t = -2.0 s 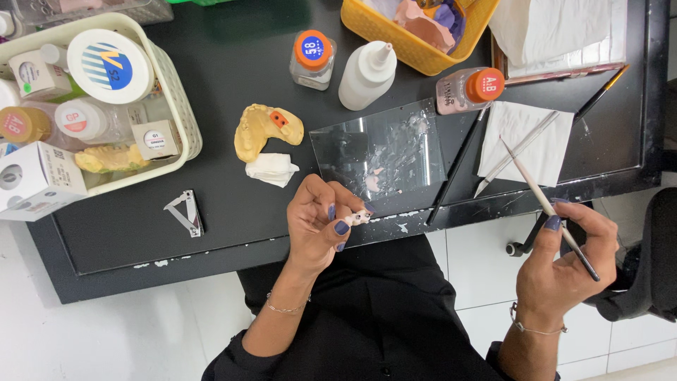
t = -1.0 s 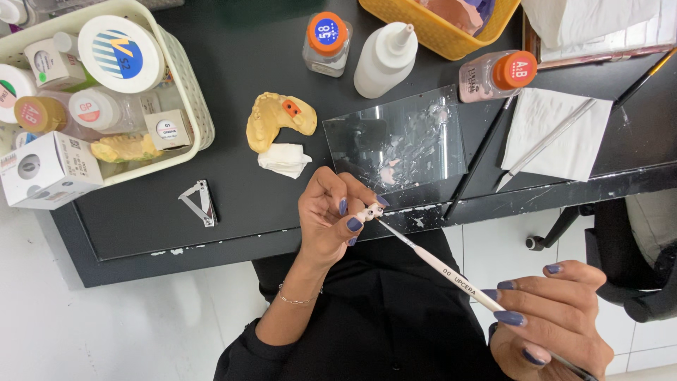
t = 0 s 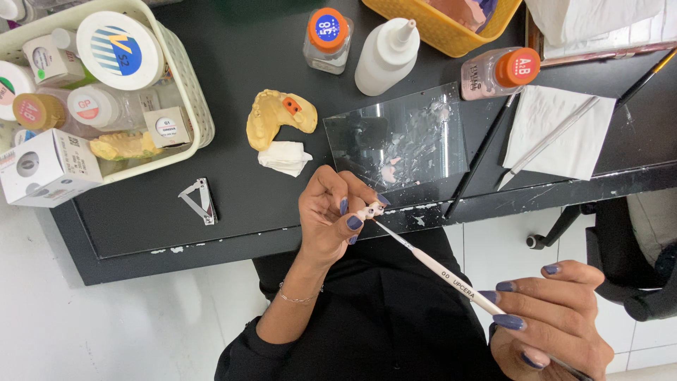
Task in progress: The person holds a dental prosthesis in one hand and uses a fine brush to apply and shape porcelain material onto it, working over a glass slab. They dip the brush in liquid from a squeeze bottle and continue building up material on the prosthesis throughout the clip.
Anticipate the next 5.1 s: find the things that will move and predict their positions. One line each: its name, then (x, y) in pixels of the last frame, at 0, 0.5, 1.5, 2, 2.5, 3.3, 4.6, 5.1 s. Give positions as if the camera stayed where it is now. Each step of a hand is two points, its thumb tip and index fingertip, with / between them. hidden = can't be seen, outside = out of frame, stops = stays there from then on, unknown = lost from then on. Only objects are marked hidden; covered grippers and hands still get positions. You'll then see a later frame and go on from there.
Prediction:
small white dental bridge prosthesis: (370, 212) (371, 212) (370, 212) (369, 211) (369, 212) (368, 211) (367, 211) (424, 263)
fine brush with pale pink handle: (484, 303) (481, 303) (485, 300) (481, 304) (478, 305) (488, 304) (508, 298) (495, 226)
left hand: (356, 215)/(340, 204) (356, 215)/(340, 204) (354, 215)/(340, 204) (356, 214)/(339, 202) (354, 216)/(338, 202) (353, 211)/(337, 202) (351, 210)/(335, 201) (414, 245)/(393, 240)
right hand: (533, 339)/(510, 318) (532, 350)/(508, 326) (533, 340)/(516, 318) (519, 338)/(507, 320) (507, 327)/(503, 319) (527, 335)/(513, 318) (571, 363)/(555, 330) (495, 277)/(516, 269)

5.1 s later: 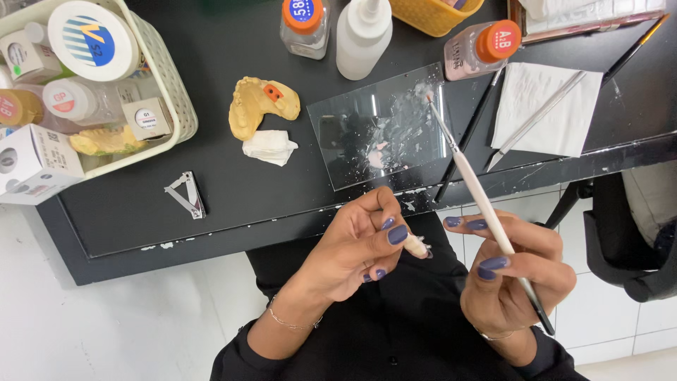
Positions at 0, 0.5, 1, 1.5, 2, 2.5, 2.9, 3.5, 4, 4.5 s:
small white dental bridge prosthesis: (416, 247) (424, 255) (422, 258) (375, 214) (376, 219) (381, 223) (386, 225) (390, 227) (409, 260) (414, 265)
fine brush with pale pink handle: (486, 206) (525, 272) (580, 334) (488, 196) (469, 203) (505, 208) (488, 190) (519, 209) (549, 250) (563, 255)
left hand: (404, 229)/(383, 225) (406, 234)/(395, 235) (406, 235)/(393, 238) (355, 202)/(361, 203) (358, 208)/(364, 209) (362, 211)/(369, 210) (366, 213)/(372, 213) (368, 213)/(374, 217) (390, 239)/(383, 242) (394, 249)/(386, 243)
right hand: (487, 257)/(508, 248) (570, 336)/(566, 303) (654, 368)/(608, 344) (503, 212)/(494, 201) (480, 209)/(468, 203) (552, 216)/(522, 207) (523, 197)/(503, 189) (587, 218)/(551, 220) (615, 243)/(586, 252) (622, 251)/(596, 263)

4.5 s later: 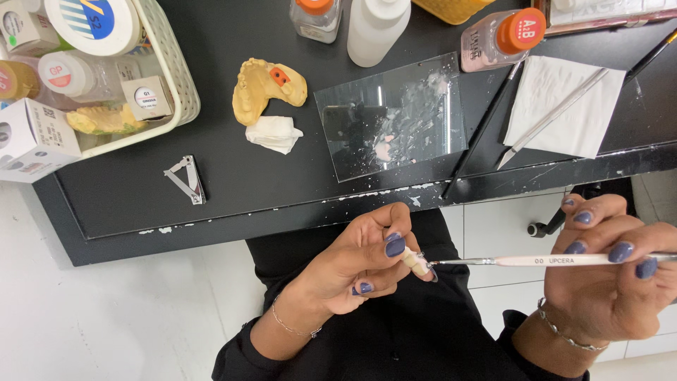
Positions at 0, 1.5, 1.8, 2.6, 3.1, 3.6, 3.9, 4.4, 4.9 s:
fine brush with pale pink handle: (568, 259) (563, 278) (565, 284) (565, 283) (563, 282) (560, 279) (562, 278) (562, 279) (558, 273)
left hand: (396, 245)/(388, 239) (385, 244)/(381, 239) (385, 243)/(381, 240) (384, 245)/(382, 240) (384, 245)/(382, 240) (385, 244)/(382, 244) (390, 248)/(380, 250) stops
right hand: (630, 258)/(602, 269) (611, 286)/(589, 283) (617, 289)/(599, 285) (618, 288)/(598, 284) (617, 287)/(597, 286) (612, 280)/(590, 283) (614, 278)/(592, 278) (617, 278)/(592, 279) (614, 274)/(590, 273)

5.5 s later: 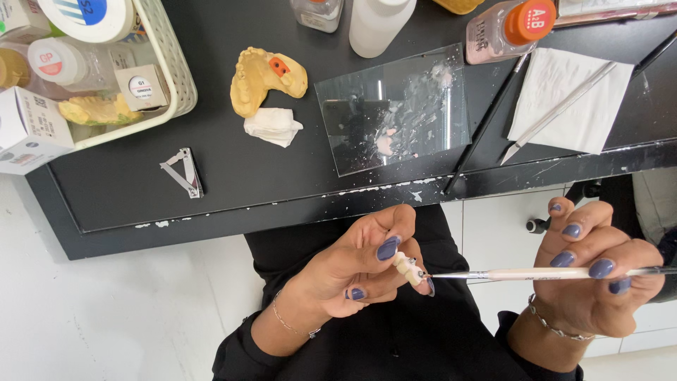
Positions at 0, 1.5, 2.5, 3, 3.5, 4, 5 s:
fine brush with pale pink handle: (561, 273) (560, 271) (567, 276) (563, 274) (563, 272) (585, 307) (583, 330)
right hand: (615, 275)/(595, 277) (628, 276)/(593, 273) (633, 282)/(604, 275) (625, 279)/(596, 276) (626, 278)/(596, 275) (667, 328)/(625, 314) outside/(639, 329)

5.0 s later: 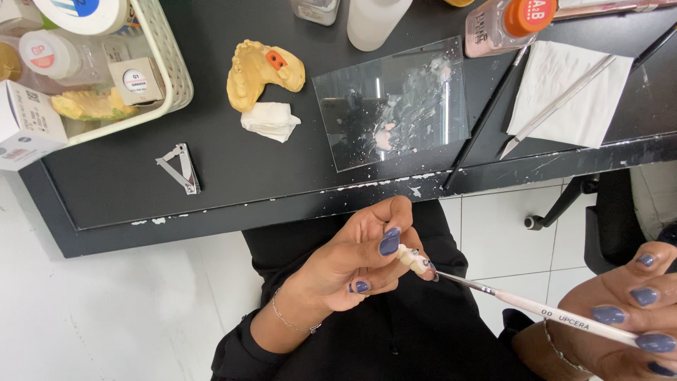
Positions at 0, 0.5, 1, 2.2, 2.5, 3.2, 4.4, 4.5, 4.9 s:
small white dental bridge prosthesis: (414, 259) (414, 259) (415, 260) (418, 260) (419, 260) (413, 251) (332, 161) (335, 163) (338, 164)
fine brush with pale pink handle: (582, 324) (586, 327) (585, 329) (584, 322) (583, 319) (587, 323) (496, 201) (496, 198) (568, 176)
left hand: (391, 235)/(386, 234) (391, 240)/(385, 234) (393, 240)/(385, 236) (394, 240)/(386, 237) (395, 240)/(386, 235) (391, 241)/(380, 232) (310, 162)/(315, 151) (314, 163)/(320, 152) (318, 166)/(322, 154)
right hand: outside/(638, 322) outside/(642, 323) outside/(645, 322) outside/(650, 315) outside/(646, 310) outside/(629, 303) (523, 217)/(506, 208) (522, 214)/(510, 204) (599, 210)/(618, 207)

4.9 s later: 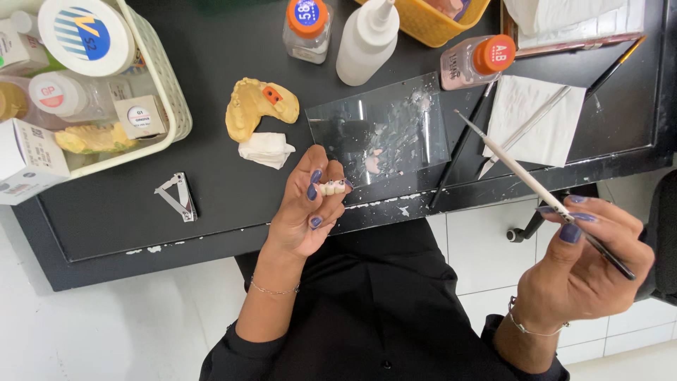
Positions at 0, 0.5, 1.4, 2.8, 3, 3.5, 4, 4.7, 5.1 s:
small white dental bridge prosthesis: (331, 187) (332, 186) (335, 188) (317, 201) (322, 197) (304, 192) (320, 190) (317, 188) (305, 190)
fine brush with pale pink handle: (541, 192) (525, 224) (466, 177) (341, 195) (339, 192) (328, 192) (336, 188) (334, 191) (329, 191)
white plastic squeeze bottle: (367, 43) (367, 43) (367, 43) (367, 43) (367, 43) (480, 57) (477, 170) (470, 164) (469, 172)
left hand: (313, 189)/(315, 178) (314, 185)/(317, 177) (314, 187)/(319, 179) (301, 212)/(303, 189) (310, 205)/(308, 186) (288, 203)/(290, 184) (307, 199)/(303, 183) (303, 197)/(303, 181) (289, 200)/(292, 180)
right hand: (570, 222)/(586, 218) (584, 283)/(577, 255) (492, 206)/(497, 198) (370, 254)/(358, 245) (404, 147)/(433, 95) (430, 96)/(473, 34) (460, 188)/(480, 145) (455, 180)/(480, 138) (453, 192)/(471, 144)

